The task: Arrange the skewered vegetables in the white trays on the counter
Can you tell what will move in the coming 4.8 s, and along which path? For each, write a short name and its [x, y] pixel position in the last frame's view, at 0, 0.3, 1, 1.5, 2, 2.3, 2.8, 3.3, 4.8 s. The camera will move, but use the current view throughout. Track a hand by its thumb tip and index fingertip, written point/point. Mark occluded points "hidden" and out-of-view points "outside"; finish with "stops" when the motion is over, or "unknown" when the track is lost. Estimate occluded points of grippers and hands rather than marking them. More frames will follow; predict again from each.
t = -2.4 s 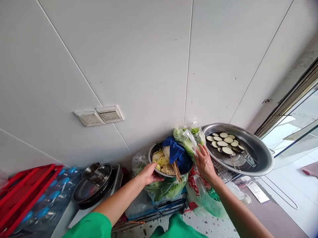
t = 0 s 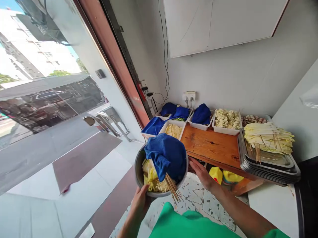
round metal bowl of vegetables: [161, 169] [198, 153] [202, 149] stops
small blue cloth: [166, 155] [166, 155] [204, 121] [218, 114] [213, 109] [211, 100] [225, 122] [224, 138] [224, 138]
plastic-wrapped bunch of vegetable skewers: [168, 178] [168, 178] [168, 178] [168, 178] [168, 178] [168, 178] [206, 137] [206, 138] [206, 134]
left hand: [156, 178]/[155, 172] [188, 156]/[186, 151] [192, 145]/[191, 144] [193, 142]/[192, 144] [192, 137]/[190, 135] [199, 141]/[201, 137] [201, 138]/[201, 134] [199, 140]/[198, 137] [200, 136]/[200, 132]
right hand: [189, 162]/[183, 158] [219, 150]/[219, 150] [214, 128]/[214, 130] [234, 116]/[233, 118] [216, 109]/[214, 110] [221, 100]/[220, 100] [227, 121]/[227, 122] [206, 146]/[206, 151] [204, 144]/[205, 150]

